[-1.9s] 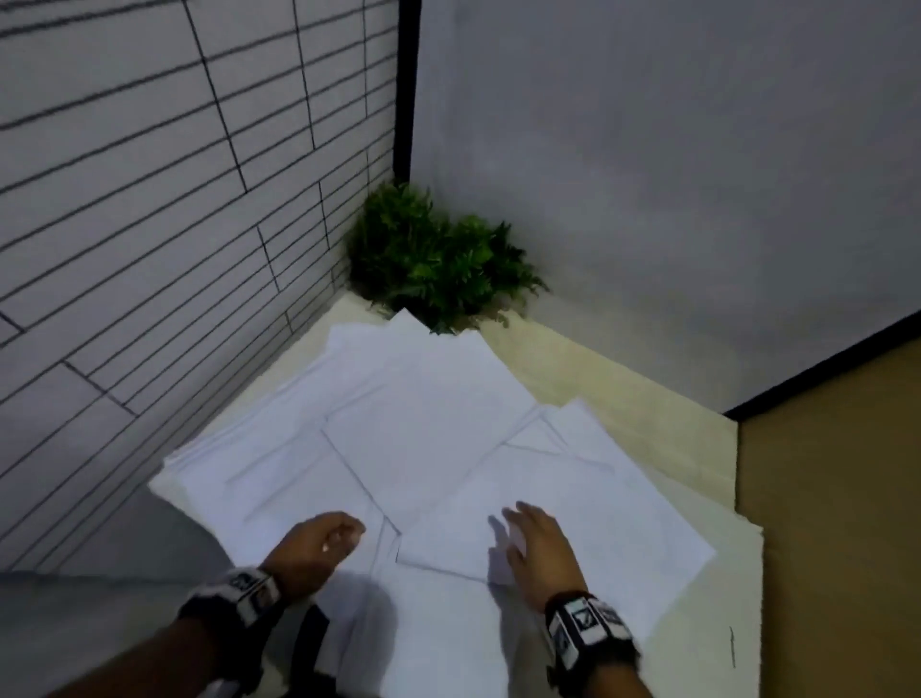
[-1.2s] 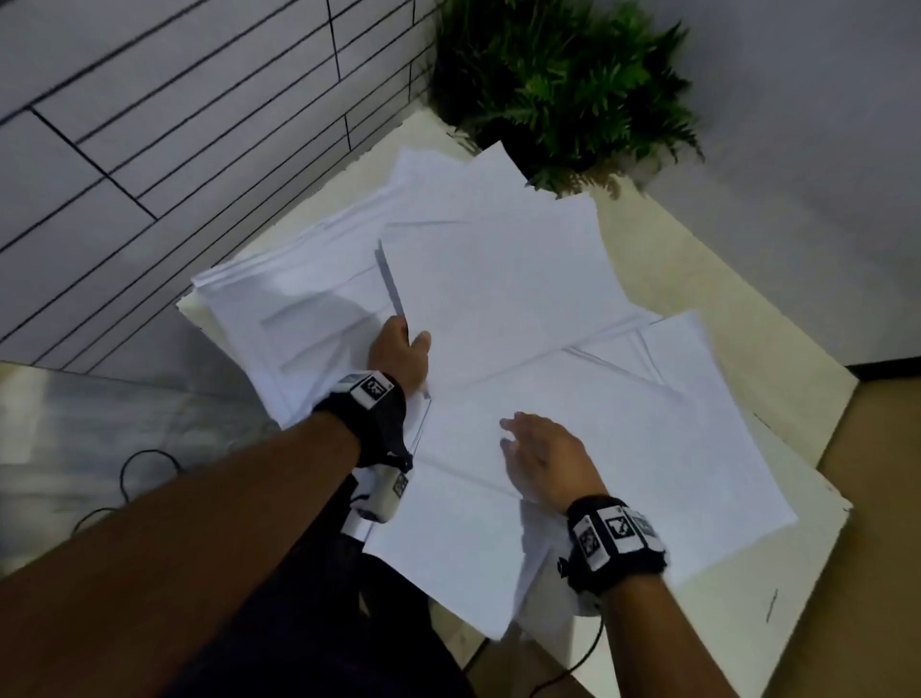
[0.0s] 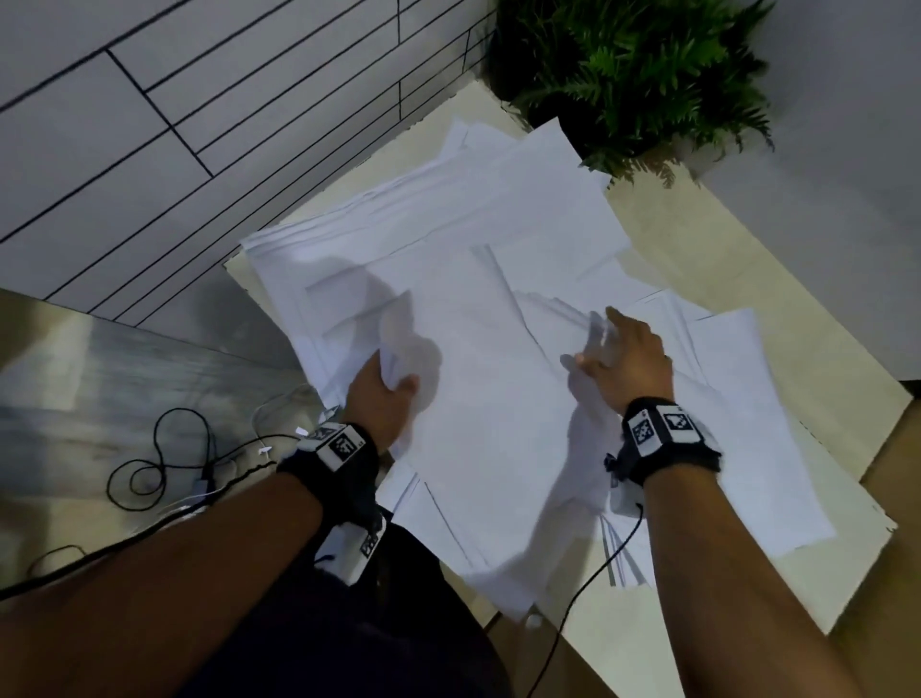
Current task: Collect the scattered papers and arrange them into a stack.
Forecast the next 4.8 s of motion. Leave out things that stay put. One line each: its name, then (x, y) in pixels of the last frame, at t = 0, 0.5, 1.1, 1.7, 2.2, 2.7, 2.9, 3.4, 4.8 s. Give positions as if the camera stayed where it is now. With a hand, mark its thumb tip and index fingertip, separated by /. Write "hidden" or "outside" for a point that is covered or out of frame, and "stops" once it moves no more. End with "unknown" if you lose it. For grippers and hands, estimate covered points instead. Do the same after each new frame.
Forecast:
stack of white papers: (482, 410) (458, 418) (449, 399) (469, 423) (477, 453) (486, 442) (498, 436) (508, 442) (531, 451)
white paper sheets: (633, 432) (604, 444) (718, 287) hidden hidden hidden hidden hidden hidden
left hand: (414, 373)/(405, 351) (380, 366)/(373, 363) (384, 343)/(376, 344) (424, 353)/(407, 333) (433, 367)/(420, 311) (467, 339)/(453, 285) (487, 321)/(484, 267) (487, 373)/(462, 328) (512, 342)/(502, 296)
right hand: (570, 359)/(606, 319) (627, 385)/(627, 370) (815, 326)/(810, 336) (546, 374)/(552, 351) (552, 358)/(608, 298) (578, 347)/(592, 327) (588, 334)/(610, 319) (584, 382)/(614, 363) (633, 333)/(621, 330)

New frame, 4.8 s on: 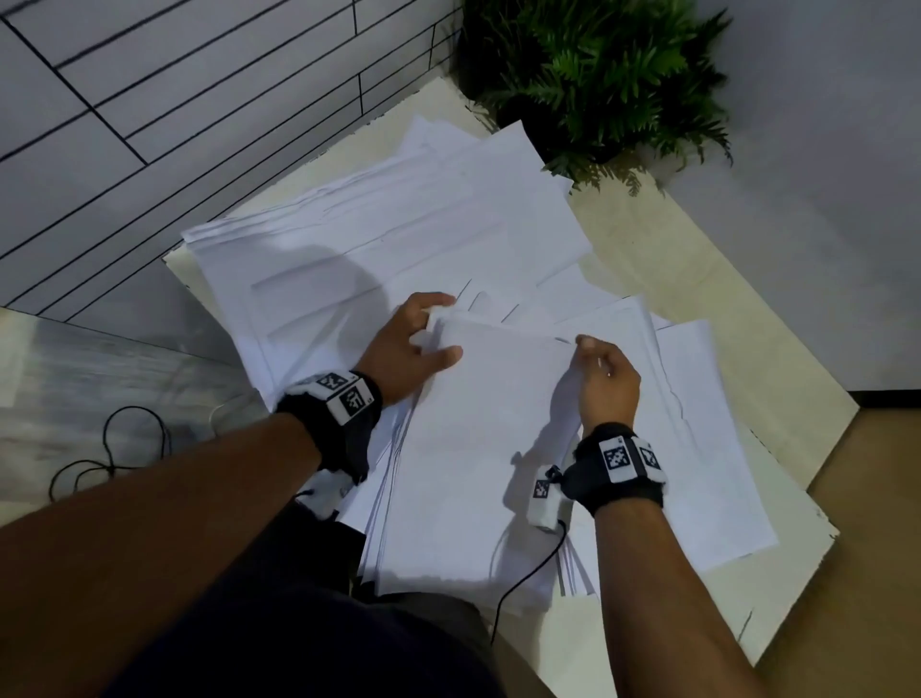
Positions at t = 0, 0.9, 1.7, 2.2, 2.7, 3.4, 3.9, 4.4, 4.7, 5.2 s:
stack of white papers: (478, 461) (414, 455) (411, 454) (413, 446) (389, 432) (409, 469) (432, 451) (419, 447) stops
white paper sheets: (655, 425) (596, 438) (573, 463) (598, 446) (547, 431) (469, 407) hidden hidden hidden hidden
white paper sheets: hidden hidden hidden hidden hidden (642, 446) (642, 446) (621, 433) (610, 454) (589, 468)
left hand: (462, 348)/(454, 300) (382, 380)/(369, 357) (374, 388)/(361, 373) (370, 386)/(355, 372) (345, 371)/(334, 357) (374, 366)/(376, 367) (406, 408)/(405, 371) (376, 386)/(367, 356) (374, 388)/(362, 357) (377, 393)/(365, 368)
right hand: (587, 341)/(576, 338) (619, 427)/(675, 396) (601, 429)/(638, 409) (638, 421)/(660, 419) unknown

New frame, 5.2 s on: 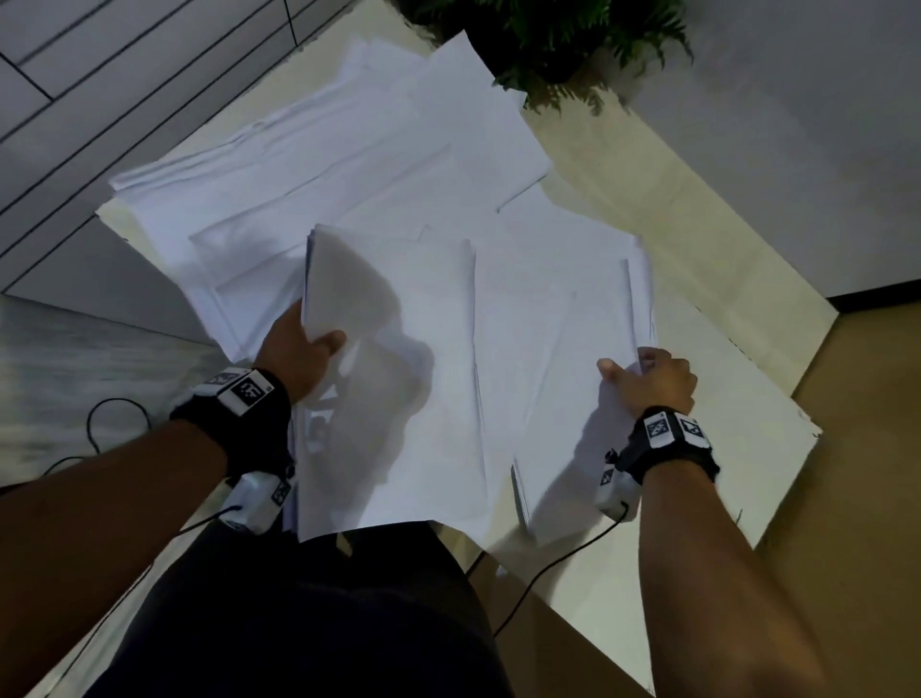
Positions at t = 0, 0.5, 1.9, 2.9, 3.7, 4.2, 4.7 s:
stack of white papers: (389, 381) (402, 391) (438, 401) (406, 379) (390, 372) (427, 394) (428, 400)
white paper sheets: hidden hidden (605, 315) (580, 318) (696, 232) (455, 376) hidden
left hand: (342, 331)/(328, 309) (349, 338)/(335, 312) (410, 334)/(400, 306) (348, 307)/(338, 303) (323, 299)/(318, 292) (384, 285)/(390, 313) (401, 298)/(405, 238)
right hand: (603, 365)/(643, 357) (592, 373)/(622, 368) (505, 255)/(512, 233) (525, 319)/(564, 323) (796, 239)/(794, 241) (511, 325)/(526, 312) (483, 279)/(496, 259)

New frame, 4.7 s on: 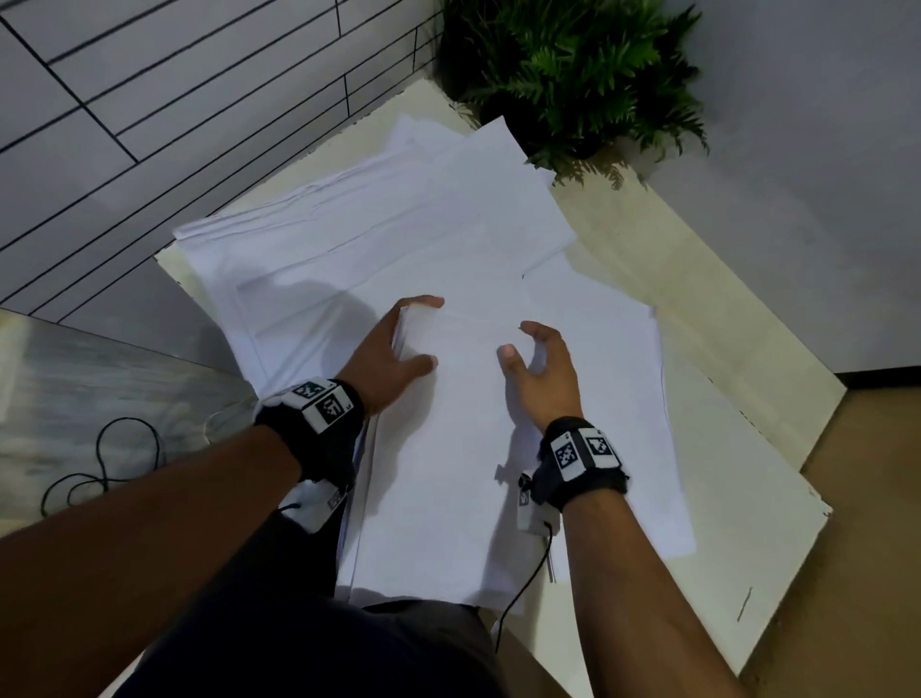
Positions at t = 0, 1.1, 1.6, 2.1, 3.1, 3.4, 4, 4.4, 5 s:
stack of white papers: (449, 458) (441, 474) (440, 474) (452, 480) (464, 463) (451, 468) (454, 478) (455, 493) (482, 471)
white paper sheets: (616, 403) (579, 443) (700, 391) (538, 447) hidden hidden hidden hidden hidden
white paper sheets: hidden hidden hidden hidden (576, 374) (566, 394) (755, 347) (487, 461) hidden
left hand: (431, 358)/(440, 304) (392, 391)/(382, 356) (391, 370)/(394, 367) (419, 356)/(422, 353) (428, 356)/(424, 317) (415, 362)/(397, 320) (403, 368)/(398, 333) (432, 352)/(410, 330) (453, 363)/(447, 304)
right hand: (509, 344)/(521, 324) (602, 447)/(618, 443) (753, 426)/(758, 417) (599, 429)/(603, 425) (579, 384)/(624, 386) (574, 396)/(587, 393) (791, 418)/(794, 410) (538, 447)/(545, 430) (528, 389)/(586, 348)

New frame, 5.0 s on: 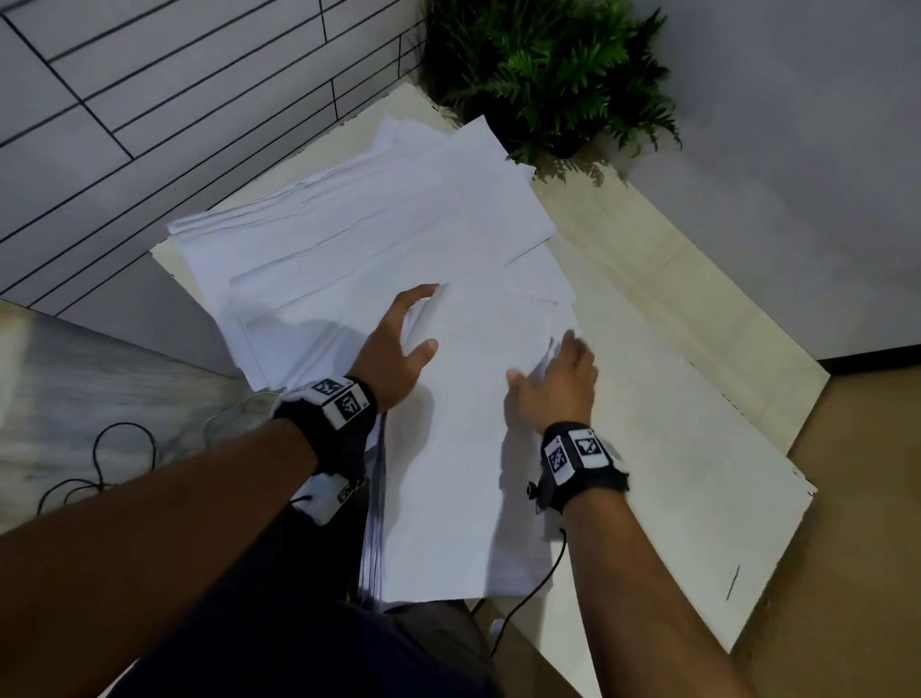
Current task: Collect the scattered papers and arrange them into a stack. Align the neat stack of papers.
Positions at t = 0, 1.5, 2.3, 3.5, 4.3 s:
stack of white papers: (468, 449) (471, 451) (524, 443) (525, 435) (525, 434)
white paper sheets: hidden (381, 295) (410, 327) (417, 313) hidden
left hand: (437, 342)/(430, 286) (441, 340)/(449, 307) (387, 364)/(355, 321) (376, 277)/(372, 260) (465, 410)/(458, 363)
right hand: (512, 370)/(568, 331) (540, 399)/(536, 404) (591, 448)/(587, 445) (592, 441)/(595, 442) (620, 444)/(594, 449)

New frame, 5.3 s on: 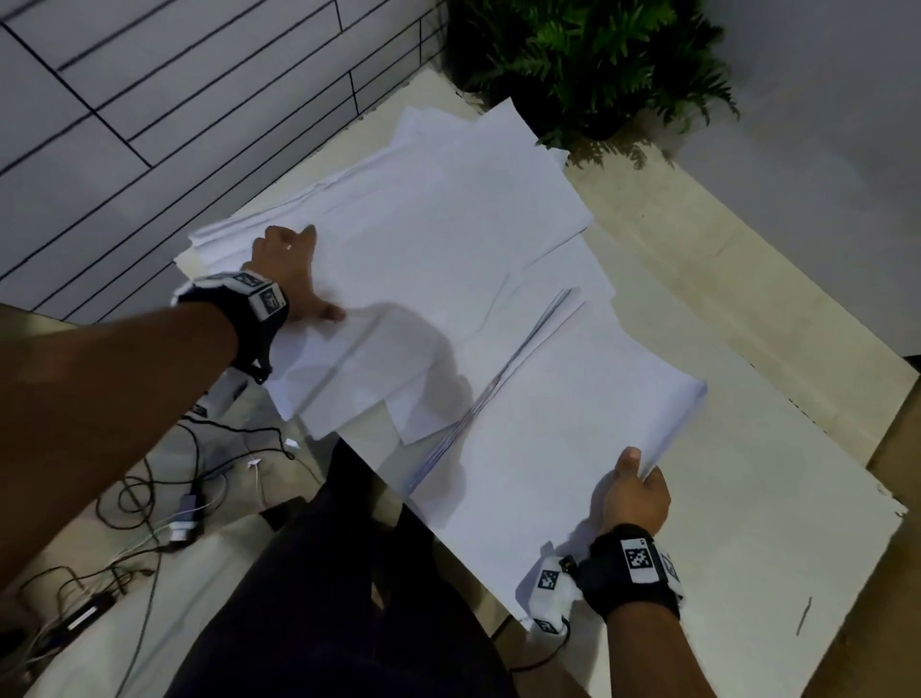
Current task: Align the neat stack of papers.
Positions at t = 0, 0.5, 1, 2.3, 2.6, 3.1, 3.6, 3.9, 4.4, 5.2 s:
white paper sheets: (410, 273) (410, 284) (407, 337) hidden hidden hidden hidden hidden hidden hidden
pile of white paper sheets: (374, 216) (374, 216) (374, 216) (374, 216) (374, 216) (374, 216) (407, 255) (405, 268) (408, 276) (440, 263)
left hand: (347, 316)/(306, 242) (347, 303)/(299, 236) (340, 305)/(329, 280) (501, 413)/(519, 366) (537, 368)/(538, 312) (494, 312)/(504, 283) (307, 315)/(269, 247) (318, 316)/(275, 238) (296, 288)/(278, 266) (359, 261)/(350, 232)
right hand: (635, 450)/(620, 465) (638, 449)/(624, 459) (637, 448)/(623, 458) (651, 444)/(629, 458) (607, 463)/(615, 459) (638, 440)/(640, 455) (627, 454)/(634, 456) (626, 453)/(634, 457) (625, 448)/(650, 459) (625, 451)/(641, 460)

